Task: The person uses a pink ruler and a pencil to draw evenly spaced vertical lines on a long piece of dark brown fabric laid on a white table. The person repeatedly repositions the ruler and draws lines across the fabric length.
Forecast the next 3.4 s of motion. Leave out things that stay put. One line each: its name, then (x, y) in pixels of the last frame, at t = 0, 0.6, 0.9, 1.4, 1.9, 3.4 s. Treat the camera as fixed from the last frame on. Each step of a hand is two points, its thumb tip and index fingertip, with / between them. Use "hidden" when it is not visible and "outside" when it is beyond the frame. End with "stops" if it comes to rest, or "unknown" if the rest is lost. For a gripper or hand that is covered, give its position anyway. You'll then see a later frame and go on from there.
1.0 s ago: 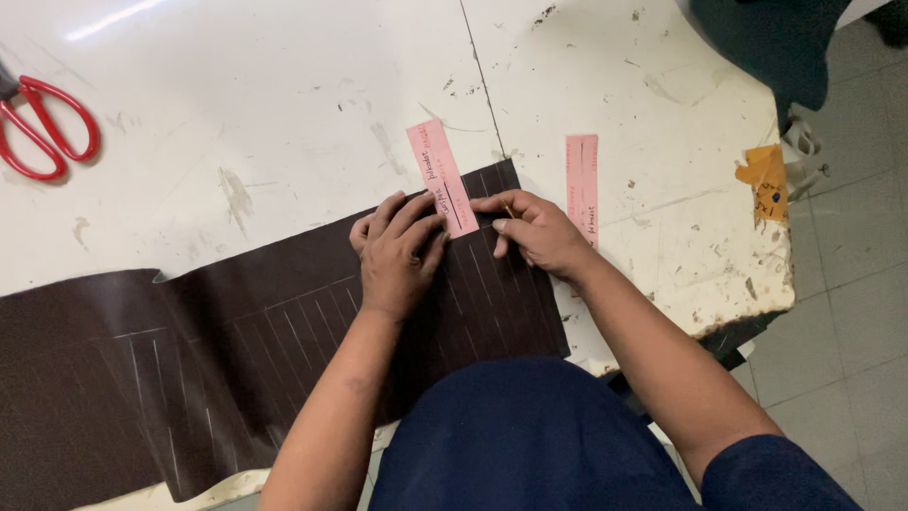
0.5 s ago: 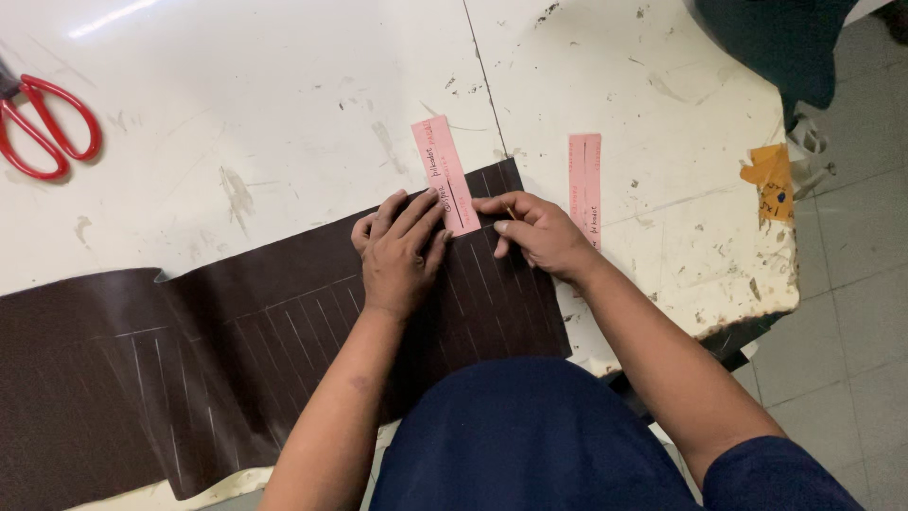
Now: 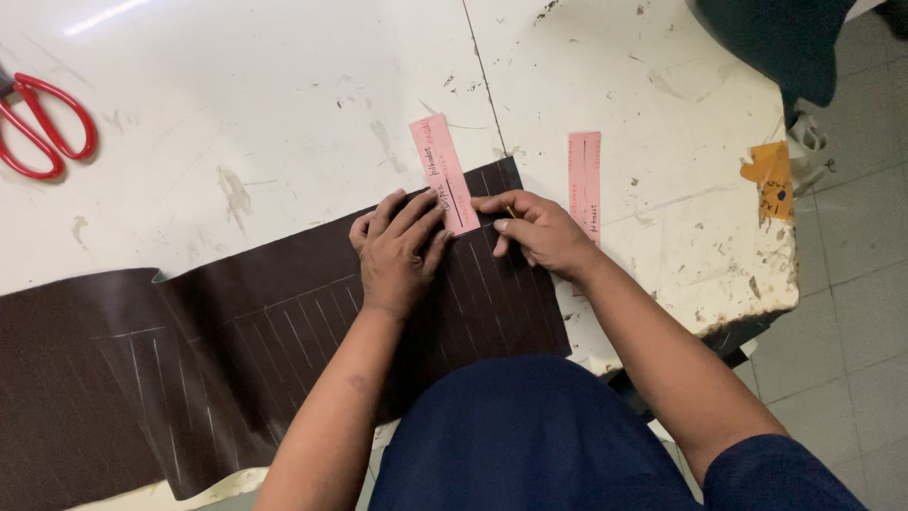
thin yellow marking pencil: (514, 216) (513, 217) (514, 217) (516, 214) (505, 211) (463, 177)
left hand: (447, 231)/(440, 209) (447, 235)/(440, 209) (447, 234)/(441, 208) (446, 235)/(441, 208) (455, 244)/(458, 222) (457, 252)/(466, 220)
right hand: (500, 225)/(483, 209) (500, 225)/(482, 210) (501, 227)/(484, 213) (503, 226)/(485, 211) (496, 210)/(482, 204) (451, 177)/(458, 178)

